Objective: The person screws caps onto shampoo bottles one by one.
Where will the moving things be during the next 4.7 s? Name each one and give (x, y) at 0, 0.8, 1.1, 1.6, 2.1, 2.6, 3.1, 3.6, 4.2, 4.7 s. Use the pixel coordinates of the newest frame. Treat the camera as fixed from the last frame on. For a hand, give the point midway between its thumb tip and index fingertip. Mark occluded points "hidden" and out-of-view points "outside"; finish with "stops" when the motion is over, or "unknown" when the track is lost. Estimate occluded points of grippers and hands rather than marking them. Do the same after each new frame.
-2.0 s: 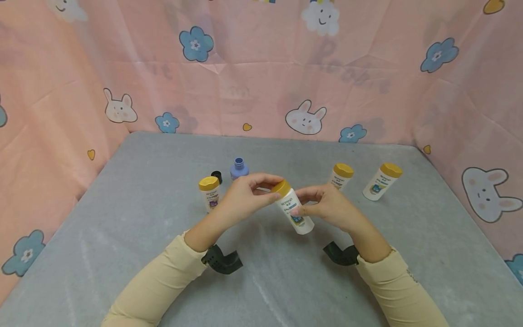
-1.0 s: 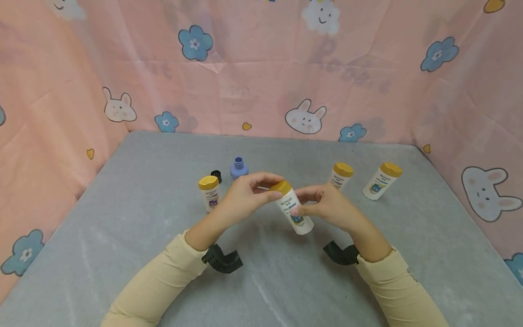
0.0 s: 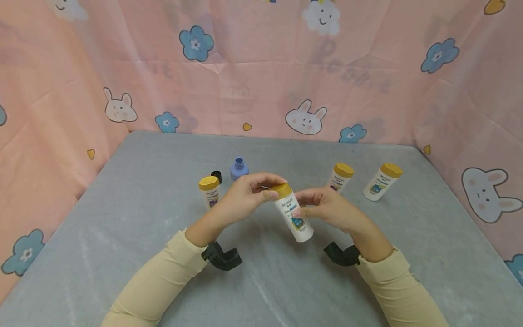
white shampoo bottle: (295, 217) (296, 221) (296, 205) (294, 204) (293, 207) (292, 210) (291, 212) (292, 205) stops
yellow bottle cap: (283, 191) (286, 193) (284, 182) stops

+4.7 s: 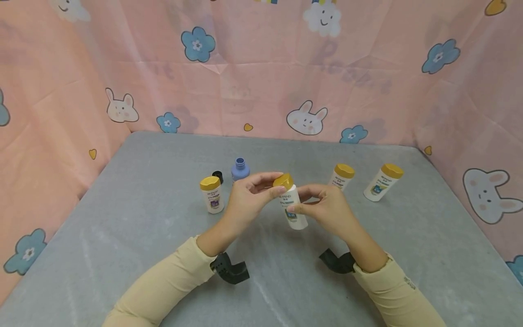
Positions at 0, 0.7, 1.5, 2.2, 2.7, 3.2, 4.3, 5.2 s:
white shampoo bottle: (293, 207) (292, 210) (291, 213) (292, 195) (291, 182) (290, 184) (296, 183) (296, 183)
yellow bottle cap: (284, 182) (285, 183) (286, 186) (286, 172) (292, 162) (292, 167) stops
left hand: (291, 182) (292, 182) (293, 184) (293, 172) (299, 161) (300, 165) (282, 151) (219, 154)
right hand: (296, 201) (296, 201) (296, 205) (296, 188) (298, 175) (298, 178) (309, 162) (256, 171)

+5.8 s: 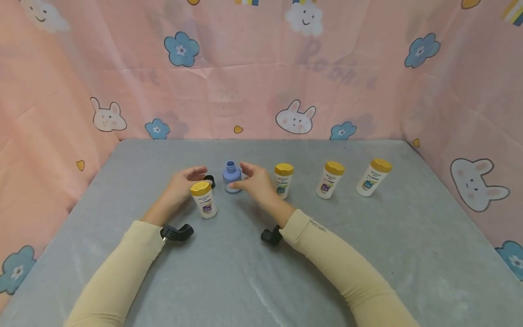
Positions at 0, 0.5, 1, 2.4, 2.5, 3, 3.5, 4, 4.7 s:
round blue bottle: (232, 177) (232, 177) (233, 178) (277, 199) (279, 200) (281, 207) (283, 208) (282, 211) (282, 216)
black bottle cap: (209, 181) (209, 181) (202, 173) (249, 178) (251, 180) (260, 186) (257, 186) (262, 190) (265, 195)
left hand: (216, 175) (219, 179) (212, 171) (260, 179) (263, 180) (270, 185) (271, 184) (273, 188) (277, 193)
right hand: (242, 173) (239, 176) (240, 176) (284, 196) (285, 198) (286, 204) (287, 202) (286, 205) (284, 209)

